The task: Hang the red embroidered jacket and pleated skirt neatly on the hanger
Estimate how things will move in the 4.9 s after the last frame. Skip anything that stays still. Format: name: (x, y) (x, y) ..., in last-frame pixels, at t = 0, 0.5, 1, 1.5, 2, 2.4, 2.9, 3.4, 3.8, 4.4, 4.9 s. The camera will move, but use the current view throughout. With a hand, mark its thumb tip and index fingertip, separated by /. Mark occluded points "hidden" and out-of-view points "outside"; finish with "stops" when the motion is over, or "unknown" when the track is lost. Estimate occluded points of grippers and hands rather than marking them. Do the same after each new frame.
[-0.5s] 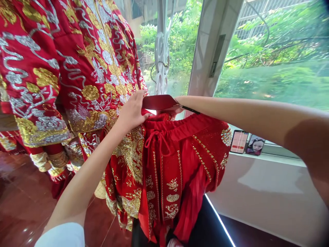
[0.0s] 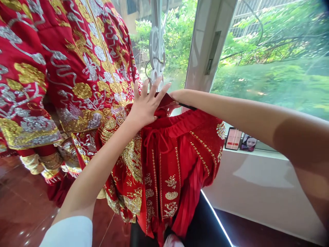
red jacket with gold phoenix embroidery: (126, 159) (127, 161) (128, 155) (122, 138) (119, 139) (121, 140) (128, 134) (130, 137) (134, 142) (175, 156) (166, 156)
dark red hanger: (163, 100) (163, 102) (167, 100) (165, 99) (164, 99) (163, 100) (165, 98) (163, 98) (157, 100) stops
left hand: (157, 115)/(170, 85) (169, 105)/(175, 88) (178, 108)/(175, 95) (174, 96)/(173, 98) (172, 97)/(172, 99) (176, 107)/(176, 100) (188, 110)/(184, 87) (200, 120)/(198, 83) (195, 110)/(205, 86) (137, 99)/(129, 102) (137, 94)/(126, 106)

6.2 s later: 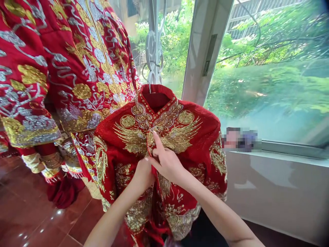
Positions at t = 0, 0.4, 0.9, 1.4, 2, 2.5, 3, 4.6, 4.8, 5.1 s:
red jacket with gold phoenix embroidery: (159, 148) (153, 155) (169, 157) (162, 152) (159, 151) (156, 150) (161, 145) stops
left hand: (155, 162)/(158, 167) (114, 118)/(117, 116) (109, 120)/(114, 126) (134, 93)/(126, 106) (132, 116)/(124, 116) (147, 189)/(147, 194) (158, 171)/(161, 171) (152, 216)/(152, 219) (155, 215)/(153, 219) (157, 214)/(156, 218)
right hand: (152, 154)/(155, 130) (203, 113)/(197, 108) unknown

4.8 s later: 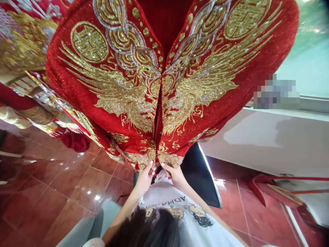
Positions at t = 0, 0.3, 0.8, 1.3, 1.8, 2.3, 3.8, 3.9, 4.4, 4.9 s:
red jacket with gold phoenix embroidery: (162, 93) (163, 94) (163, 92) (161, 90) (161, 89) (160, 92) (161, 90) (162, 91) (157, 101) (155, 110)
right hand: (162, 164)/(166, 167) (161, 163)/(164, 160) (162, 163)/(165, 161) (163, 163)/(165, 163) (161, 161)/(165, 165) (158, 168)/(159, 171) (156, 160)/(157, 163) (156, 158)/(157, 163) (158, 142)/(158, 144) (166, 71)/(168, 84)

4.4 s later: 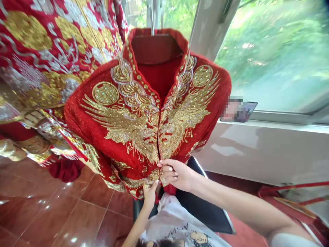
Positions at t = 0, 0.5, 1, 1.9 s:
red jacket with gold phoenix embroidery: (154, 123) (155, 133) (154, 131) (163, 140)
left hand: (158, 180)/(156, 178) (158, 178)/(156, 178) (111, 155)/(116, 148) (84, 95)/(92, 97)
right hand: (160, 163)/(160, 165) (164, 112)/(167, 121) (208, 69)/(202, 72) (193, 92)/(205, 73)

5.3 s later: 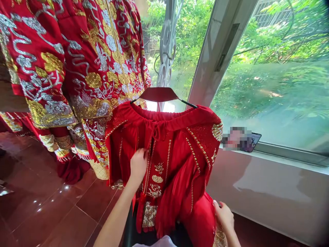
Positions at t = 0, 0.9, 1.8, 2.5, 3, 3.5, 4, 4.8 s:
red pleated skirt: (167, 168) (167, 175) (168, 188) (165, 181) (165, 178) (167, 177) stops
left hand: (147, 153)/(149, 154) (134, 194)/(135, 196) (156, 129)/(154, 133) (160, 130)/(156, 134) (154, 136)/(154, 138) (153, 133)/(155, 130) (154, 136)/(155, 134) (149, 124)/(147, 132)
right hand: (215, 193)/(215, 199) (160, 134)/(156, 129) (158, 131)/(157, 133) (162, 132)/(156, 129) (159, 131)/(155, 130) (161, 130)/(159, 132) (161, 131)/(158, 131) (157, 133)/(157, 127)

